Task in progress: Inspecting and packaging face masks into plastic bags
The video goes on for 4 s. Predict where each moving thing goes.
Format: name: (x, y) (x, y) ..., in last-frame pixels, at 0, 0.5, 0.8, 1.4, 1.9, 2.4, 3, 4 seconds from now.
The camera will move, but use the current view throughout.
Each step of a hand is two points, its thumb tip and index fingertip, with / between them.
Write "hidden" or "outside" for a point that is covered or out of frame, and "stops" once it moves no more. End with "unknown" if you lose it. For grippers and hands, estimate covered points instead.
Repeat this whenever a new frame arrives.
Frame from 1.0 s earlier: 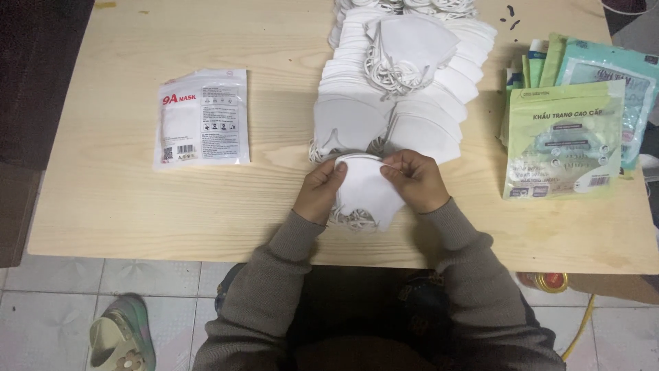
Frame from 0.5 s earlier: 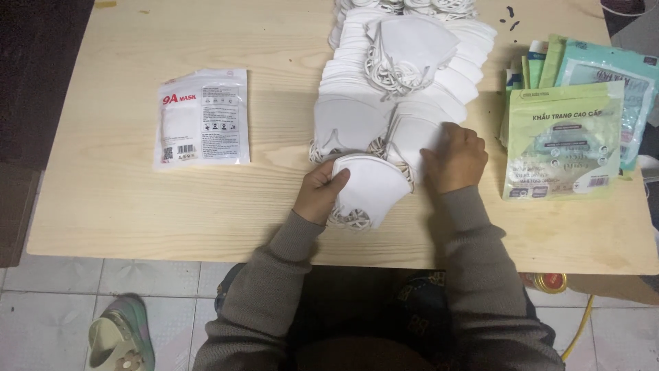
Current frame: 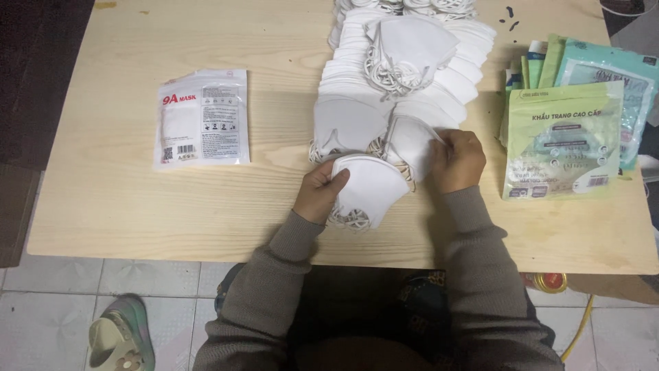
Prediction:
white folded face mask: (415, 144) (427, 148) (375, 186) (370, 187) (369, 186) hidden hidden hidden
white folded face mask: hidden hidden (423, 133) (416, 137) (418, 137) (384, 182) (372, 183) (372, 187)
left hand: (346, 170)/(349, 160) (344, 168)/(347, 159) (339, 163)/(346, 157) (346, 169)/(346, 156) (346, 168)/(347, 157) (340, 165)/(345, 156) (344, 168)/(347, 162) (345, 172)/(338, 142)
right hand: (436, 141)/(443, 137) (454, 140)/(459, 137) (395, 171)/(397, 167) (429, 151)/(447, 127) (446, 137)/(455, 136) (407, 161)/(412, 147) (395, 164)/(396, 155) (417, 143)/(431, 130)

